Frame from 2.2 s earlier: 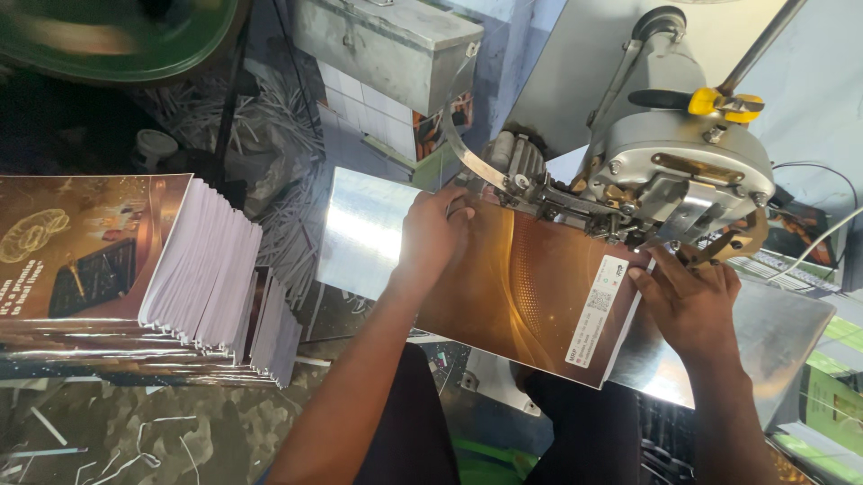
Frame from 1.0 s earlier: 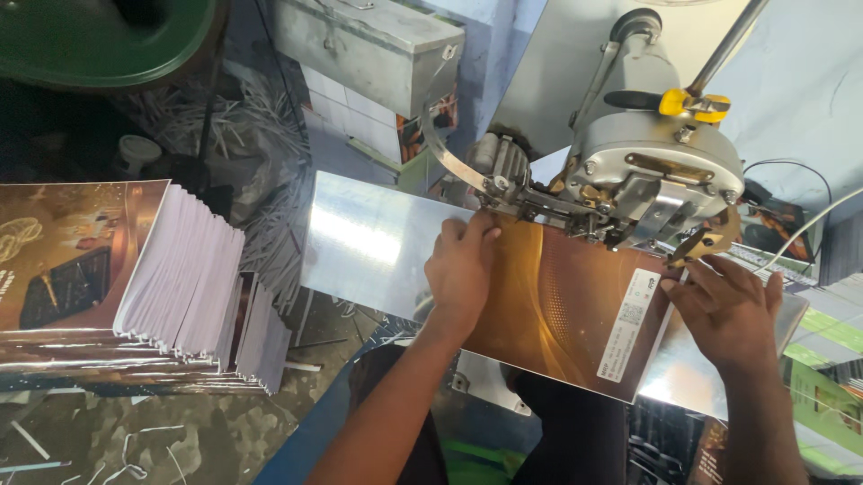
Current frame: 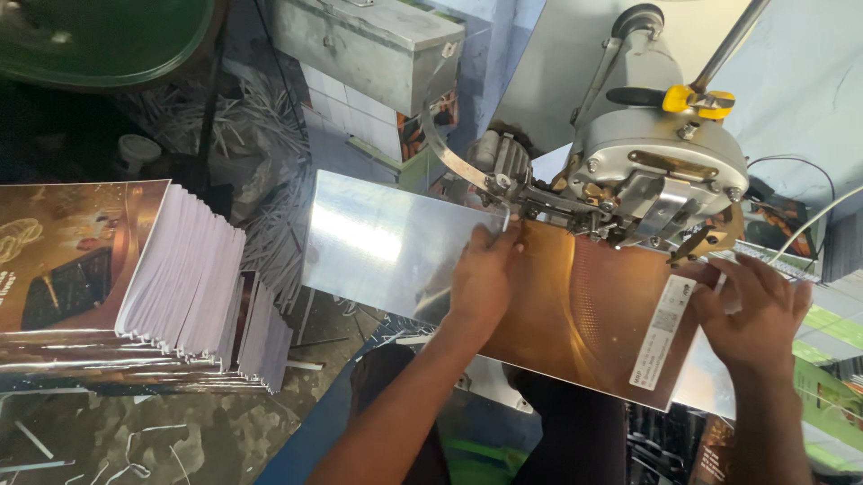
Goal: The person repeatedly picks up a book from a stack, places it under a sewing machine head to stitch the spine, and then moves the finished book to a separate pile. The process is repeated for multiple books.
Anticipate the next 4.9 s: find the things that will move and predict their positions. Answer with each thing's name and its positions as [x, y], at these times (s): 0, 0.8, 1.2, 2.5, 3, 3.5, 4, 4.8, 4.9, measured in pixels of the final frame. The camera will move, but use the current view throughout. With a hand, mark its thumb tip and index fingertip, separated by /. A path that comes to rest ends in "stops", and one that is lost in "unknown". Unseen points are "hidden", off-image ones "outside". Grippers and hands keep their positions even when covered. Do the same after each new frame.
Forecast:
brown and gold noteX notebook: [596, 311] [636, 323] [654, 329] [671, 339] [718, 353] outside outside [799, 396] [800, 394]
left hand: [517, 249]/[519, 221] [547, 270]/[559, 242] [567, 281]/[578, 255] [586, 288]/[594, 252] [679, 382]/[666, 353] outside/[799, 463] outside [723, 347]/[732, 358] [721, 341]/[731, 350]
right hand: [700, 290]/[717, 268] [619, 271]/[629, 244] [636, 278]/[646, 250] [690, 317]/[690, 277] [763, 338]/[781, 278] outside outside outside outside

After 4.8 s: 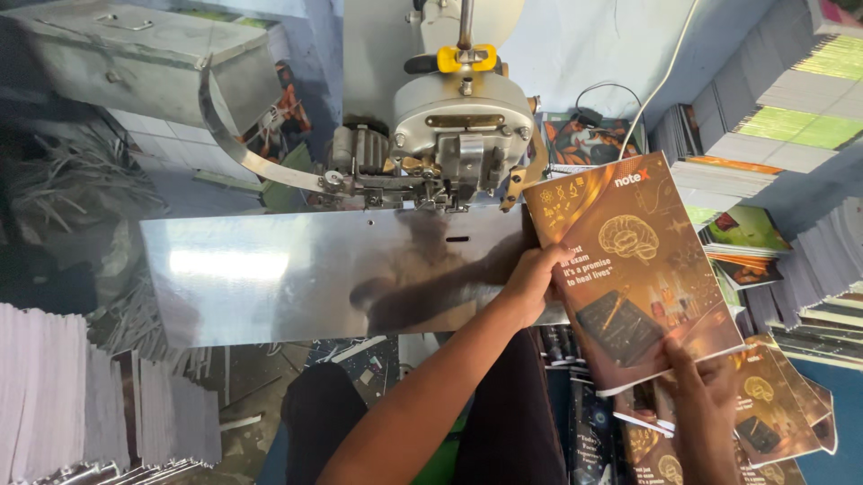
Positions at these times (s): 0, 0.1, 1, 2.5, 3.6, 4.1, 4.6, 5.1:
brown and gold noteX notebook: [631, 269] [630, 267] [631, 254] [714, 280] [811, 380] [694, 376] [671, 367] [671, 367]
left hand: [566, 251]/[579, 257] [564, 246]/[577, 252] [596, 320]/[593, 311] [578, 234]/[576, 241] [584, 243]/[583, 243] [580, 244]/[581, 242] [579, 247]/[580, 243] [563, 264]/[557, 247]
right hand: [675, 347]/[673, 360] [675, 351]/[660, 344] [622, 341]/[628, 327] [712, 376]/[724, 340] [803, 426]/[803, 426] [720, 424]/[701, 424] [789, 365]/[768, 369] [754, 291]/[746, 280]

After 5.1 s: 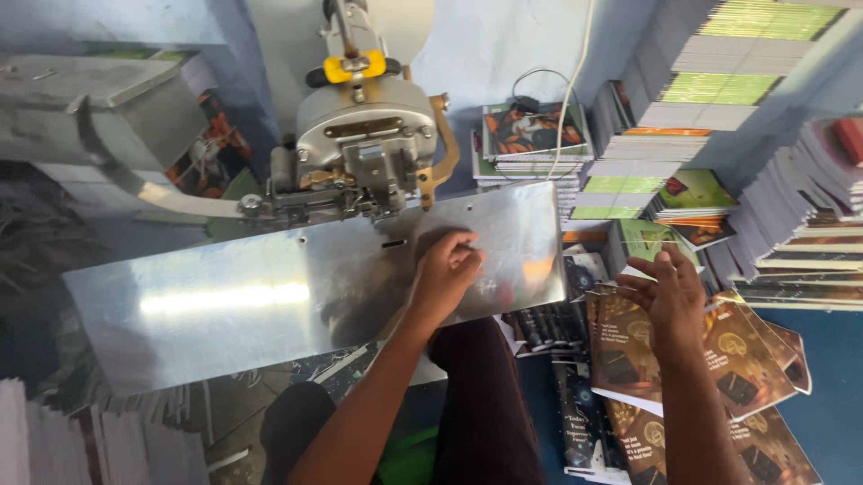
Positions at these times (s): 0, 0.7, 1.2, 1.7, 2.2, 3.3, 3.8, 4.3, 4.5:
left hand: [481, 255]/[477, 239] [304, 287]/[285, 263] [253, 288]/[238, 263] [188, 297]/[165, 272] [59, 355]/[18, 335] outside outside [11, 458]/outside outside
right hand: [664, 256]/[661, 246] [461, 271]/[465, 246] [326, 296]/[310, 266] [233, 278]/[207, 232] [212, 272]/[211, 225] [205, 275]/[201, 225] [109, 353]/[117, 315] [43, 401]/[34, 399] [64, 396]/[56, 385]

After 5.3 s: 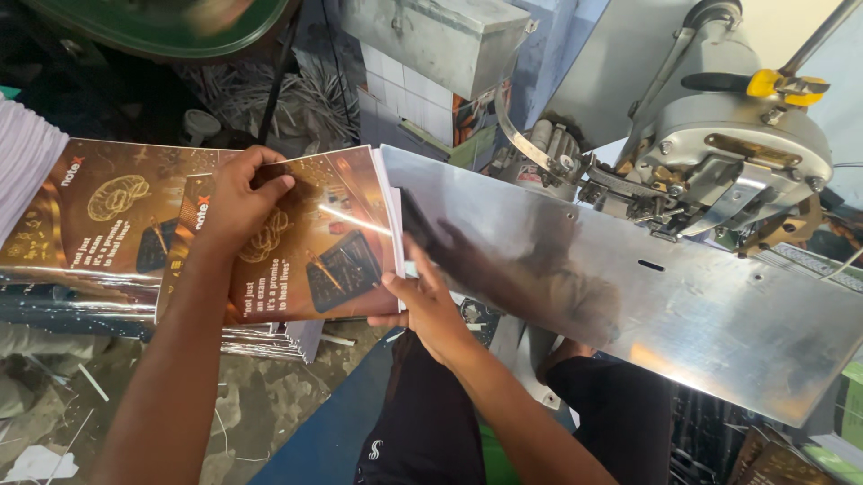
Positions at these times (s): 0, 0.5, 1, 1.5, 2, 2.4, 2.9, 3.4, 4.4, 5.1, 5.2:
brown and gold noteX notebook: [283, 242] [334, 252] [368, 213] [399, 197] [435, 221] [446, 227] [456, 233] [461, 235] [478, 244] [518, 256] [521, 259]
left hand: [291, 181]/[285, 170] [328, 185]/[316, 145] [170, 178]/[244, 172] [303, 157]/[295, 113] [380, 145]/[371, 116] [394, 152]/[381, 127] [403, 158]/[397, 151] [409, 161]/[386, 143] [423, 169]/[399, 151] [466, 176]/[453, 156] [473, 178]/[459, 157]
right hand: [392, 279]/[399, 240] [428, 304]/[410, 299] [476, 265]/[460, 273] [515, 211]/[492, 221] [550, 195]/[527, 209] [543, 209]/[539, 234] [548, 212]/[551, 248] [552, 215]/[557, 254] [568, 218]/[572, 256] [621, 232]/[617, 267] [625, 236]/[622, 269]

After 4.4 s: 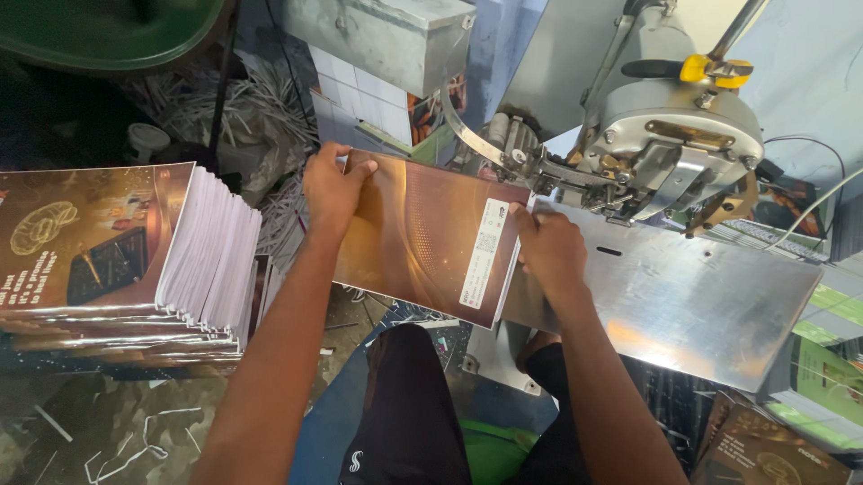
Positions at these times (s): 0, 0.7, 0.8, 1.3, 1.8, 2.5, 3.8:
brown and gold noteX notebook: [430, 238] [468, 247] [472, 250] [507, 262] [528, 267] [536, 270] [578, 284]
left hand: [372, 167]/[347, 151] [415, 172]/[401, 153] [421, 174]/[406, 153] [456, 185]/[440, 165] [478, 193]/[461, 170] [483, 198]/[468, 175] [512, 223]/[501, 188]
right hand: [514, 207]/[522, 244] [564, 217]/[565, 251] [569, 220]/[570, 253] [611, 232]/[613, 261] [638, 245]/[683, 224] [639, 247]/[646, 221] [685, 266]/[701, 248]

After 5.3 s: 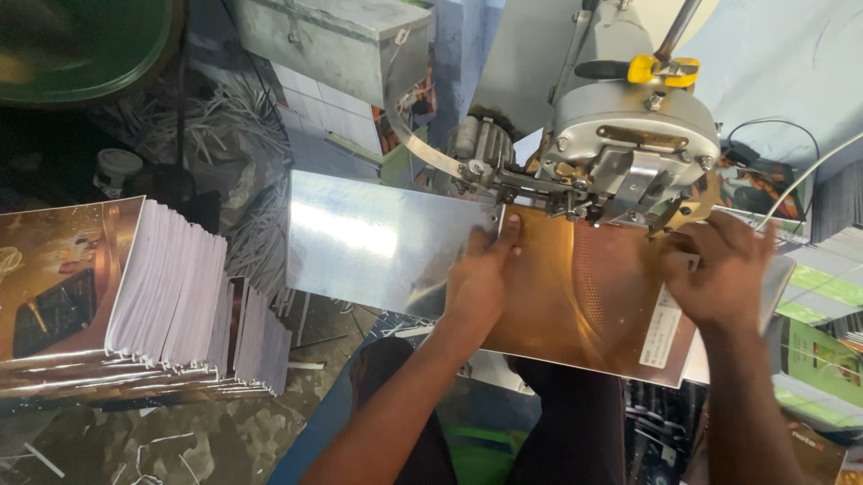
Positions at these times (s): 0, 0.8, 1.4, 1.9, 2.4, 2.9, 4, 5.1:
brown and gold noteX notebook: [593, 295] [645, 311] [657, 314] [657, 312] [694, 319] [837, 343] [798, 336] [769, 341]
left hand: [510, 252]/[519, 219] [555, 271]/[559, 244] [566, 274]/[570, 230] [569, 283]/[570, 230] [649, 341]/[623, 309] [806, 329]/[791, 354] [704, 287]/[708, 313] [689, 282]/[688, 303]
right hand: [672, 248]/[679, 235] [615, 259]/[631, 228] [625, 264]/[646, 237] [660, 284]/[661, 258] [712, 299]/[721, 242] outside/[853, 344] [733, 383]/[760, 338] [753, 443]/[745, 423]

